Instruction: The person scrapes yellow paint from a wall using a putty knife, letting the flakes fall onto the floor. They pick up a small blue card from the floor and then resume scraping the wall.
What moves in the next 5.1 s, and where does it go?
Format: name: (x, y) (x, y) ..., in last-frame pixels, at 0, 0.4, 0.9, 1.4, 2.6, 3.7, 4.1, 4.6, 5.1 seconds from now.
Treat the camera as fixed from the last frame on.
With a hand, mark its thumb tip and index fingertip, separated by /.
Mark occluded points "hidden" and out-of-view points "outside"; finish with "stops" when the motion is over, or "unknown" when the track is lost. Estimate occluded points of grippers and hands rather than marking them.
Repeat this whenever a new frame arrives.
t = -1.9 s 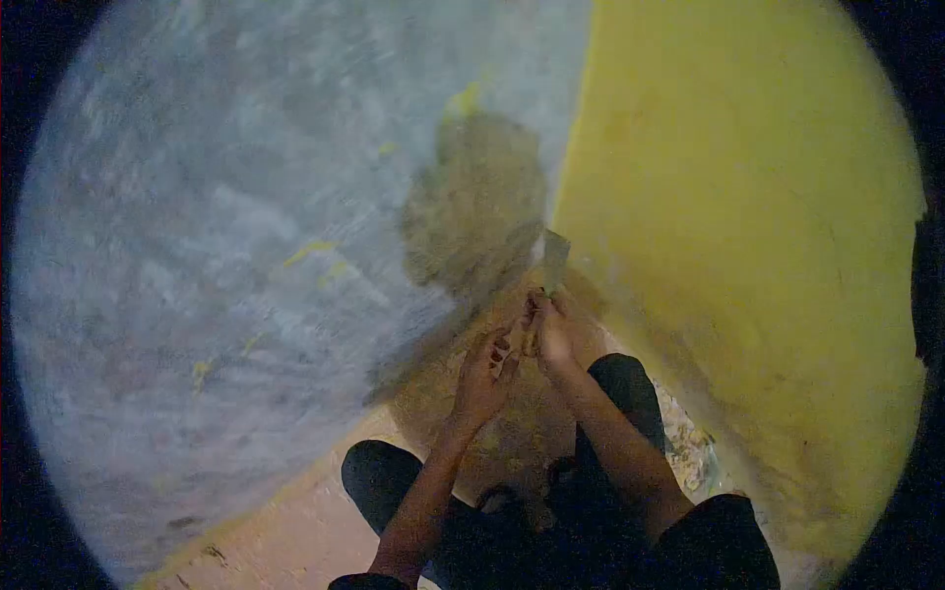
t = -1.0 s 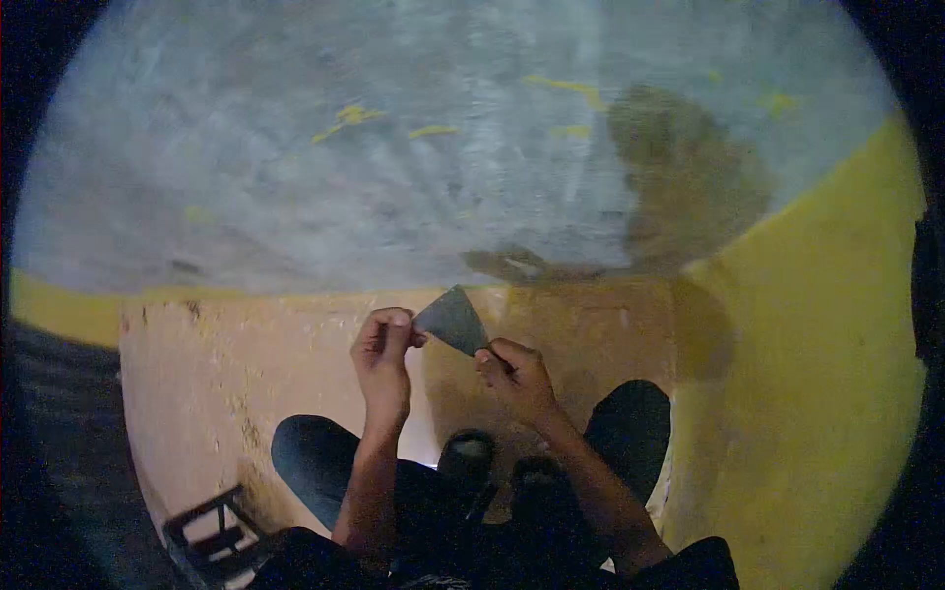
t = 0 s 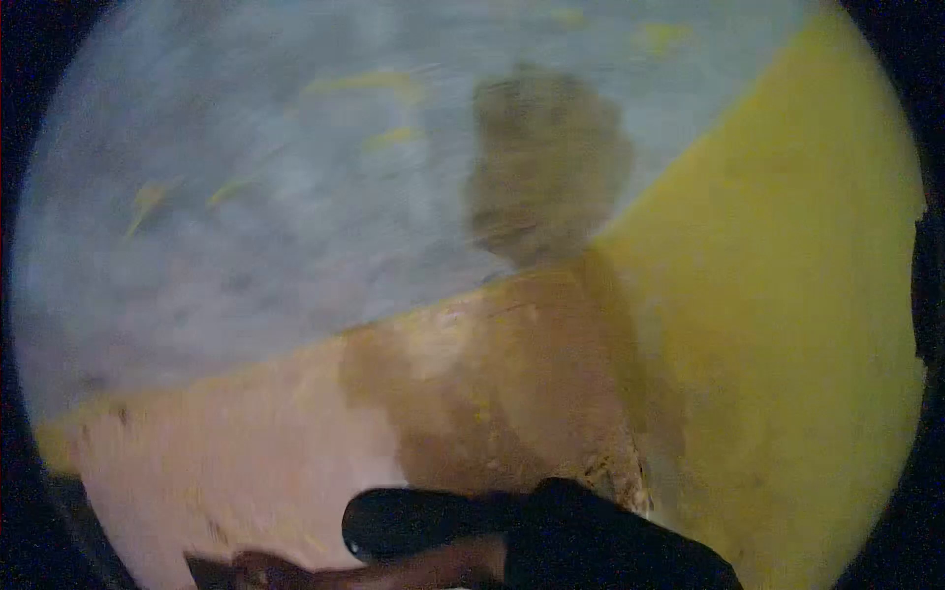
putty knife with yellow handle: (222, 575) (220, 516) (177, 494) (133, 474) hidden (171, 532) (155, 408) stops
left hand: (201, 575)/(197, 575) (191, 505)/(197, 507) (145, 466)/(146, 451) (134, 458)/(129, 459) (184, 588)/outside (175, 523)/(175, 522) (156, 403)/(155, 402) (154, 399)/(152, 395) (150, 396)/(152, 393)
right hand: (243, 571)/(241, 565) (242, 515)/(252, 518) (201, 528)/(198, 506) (148, 504)/(137, 486) (203, 583)/(202, 582) (169, 535)/(170, 527) (157, 425)/(153, 408) (165, 423)/(156, 409) (153, 415)/(150, 406)

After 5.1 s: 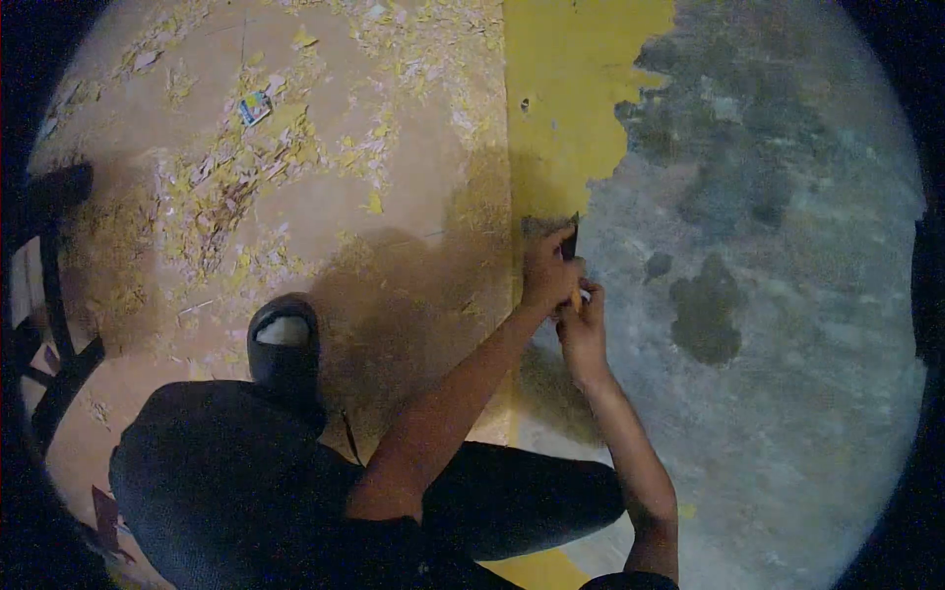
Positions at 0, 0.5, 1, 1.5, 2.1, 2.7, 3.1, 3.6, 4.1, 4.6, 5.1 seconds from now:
putty knife with yellow handle: (571, 257) (590, 254) (586, 241) (586, 243) (575, 237) (572, 237) (581, 244) (586, 243) (577, 223) (575, 242) (579, 238)
left hand: (579, 262)/(571, 235) (592, 261)/(582, 234) (589, 250)/(589, 218) (588, 251)/(589, 222) (576, 248)/(578, 221) (576, 246)/(579, 218) (577, 245)/(581, 215) (587, 243)/(588, 216) (578, 232)/(577, 207) (579, 251)/(577, 223) (581, 244)/(586, 223)
right hand: (567, 300)/(576, 282) (606, 292)/(595, 289) (587, 280)/(586, 280) (595, 282)/(587, 291) (582, 283)/(577, 289) (577, 283)/(573, 282) (585, 279)/(576, 283) (589, 280)/(584, 285) (585, 262)/(577, 265) (585, 289)/(579, 291) (584, 276)/(577, 281)

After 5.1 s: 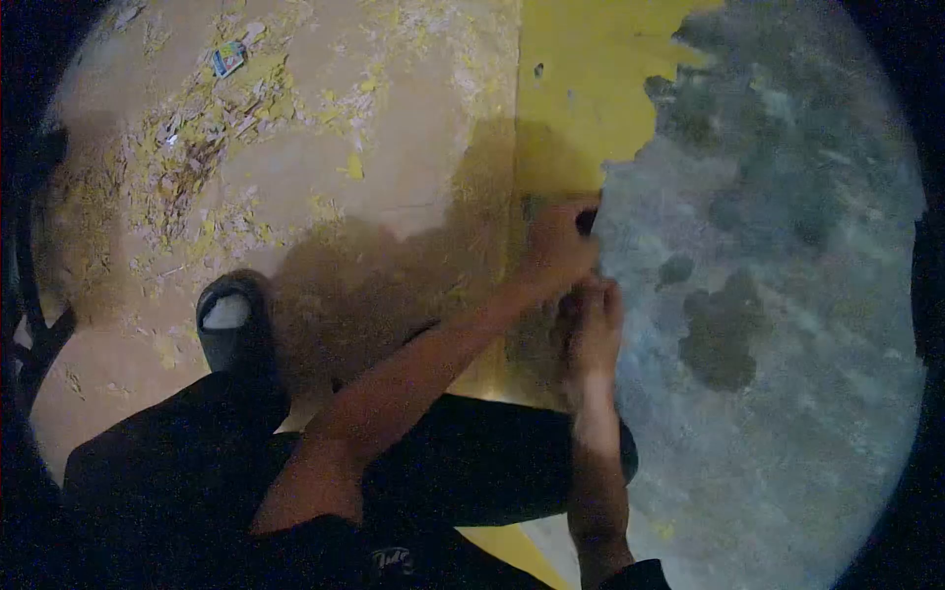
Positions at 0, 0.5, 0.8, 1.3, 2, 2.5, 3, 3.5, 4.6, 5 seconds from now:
putty knife with yellow handle: (588, 227) (598, 230) (598, 219) (601, 209) (604, 212) (605, 201) (608, 200) (614, 201) (583, 226) (584, 242)
left hand: (588, 233)/(597, 210) (596, 230)/(603, 205) (597, 221)/(600, 195) (599, 209)/(603, 190) (601, 211)/(606, 194) (597, 195)/(600, 184) (608, 203)/(614, 185) (612, 203)/(615, 176) (592, 239)/(592, 221) (585, 248)/(585, 228)
right hand: (589, 273)/(580, 278) (595, 280)/(588, 287) (606, 269)/(595, 276) (610, 263)/(601, 273) (615, 259)/(603, 268) (614, 244)/(605, 253) (607, 252)/(607, 260) (621, 261)/(612, 265) (599, 273)/(590, 281) (587, 280)/(581, 284)

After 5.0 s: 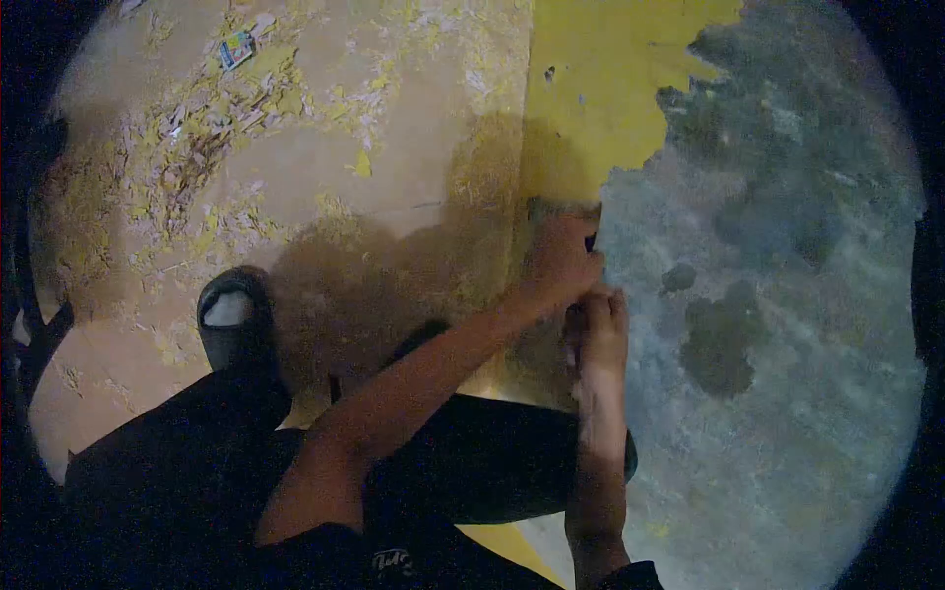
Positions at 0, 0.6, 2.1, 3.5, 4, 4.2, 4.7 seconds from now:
putty knife with yellow handle: (592, 248) (593, 248) (563, 235) (592, 226) (598, 225) (595, 222) (561, 243)
left hand: (592, 253)/(592, 233) (585, 245)/(589, 228) (566, 233)/(568, 219) (595, 225)/(591, 212) (596, 214)/(588, 207) (600, 220)/(595, 210) (568, 248)/(559, 218)
right hand: (594, 286)/(588, 290) (591, 280)/(580, 289) (563, 266)/(558, 270) (581, 265)/(578, 264) (596, 264)/(587, 270) (587, 268)/(583, 270) (564, 274)/(557, 282)

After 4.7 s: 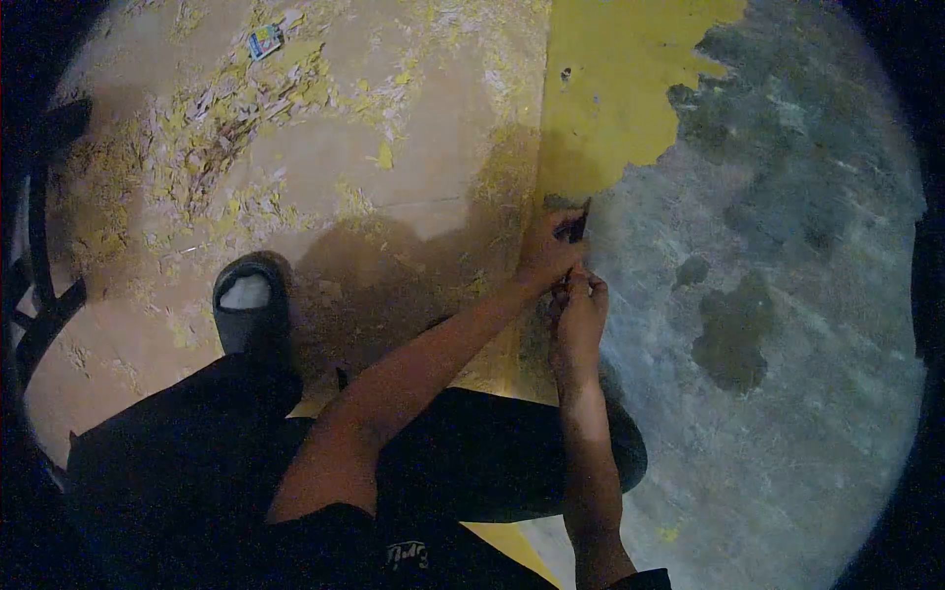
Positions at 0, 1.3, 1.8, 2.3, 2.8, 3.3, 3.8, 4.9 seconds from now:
putty knife with yellow handle: (577, 237) (637, 211) (616, 222) (635, 219) (597, 232) (635, 236) (624, 230) (594, 221)
left hand: (584, 243)/(575, 215) (565, 138)/(574, 134) (600, 142)/(610, 151) (518, 96)/(602, 118) (472, 68)/(588, 83) (516, 48)/(591, 67) (626, 148)/(616, 161) (608, 130)/(587, 137)
right hand: (580, 267)/(573, 276) (631, 260)/(645, 246) (589, 278)/(620, 254) (630, 261)/(634, 253) (585, 278)/(604, 260) (626, 281)/(645, 271) (603, 276)/(625, 259) (584, 264)/(598, 244)

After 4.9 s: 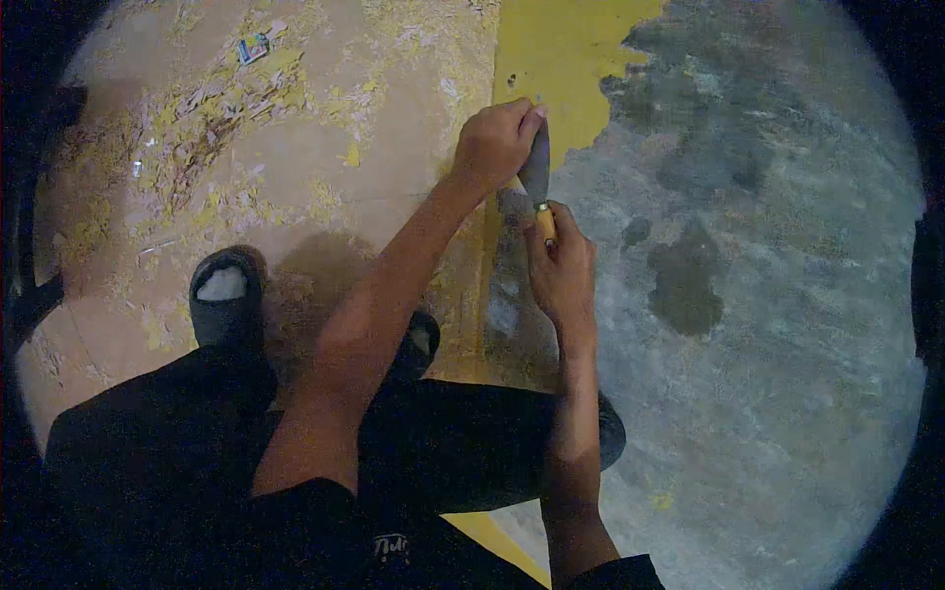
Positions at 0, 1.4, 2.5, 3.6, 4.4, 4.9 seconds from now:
putty knife with yellow handle: (539, 189) (523, 205) (559, 225) (564, 216) (556, 214) (556, 215)
left hand: (545, 112)/(528, 122) (536, 102)/(516, 130) (569, 206)/(536, 182) (568, 205)/(566, 188) (559, 203)/(561, 184) (560, 202)/(559, 186)
right hand: (534, 223)/(544, 207) (530, 256)/(531, 229) (575, 257)/(576, 252) (555, 235)/(555, 244) (545, 233)/(545, 241) (545, 231)/(545, 244)

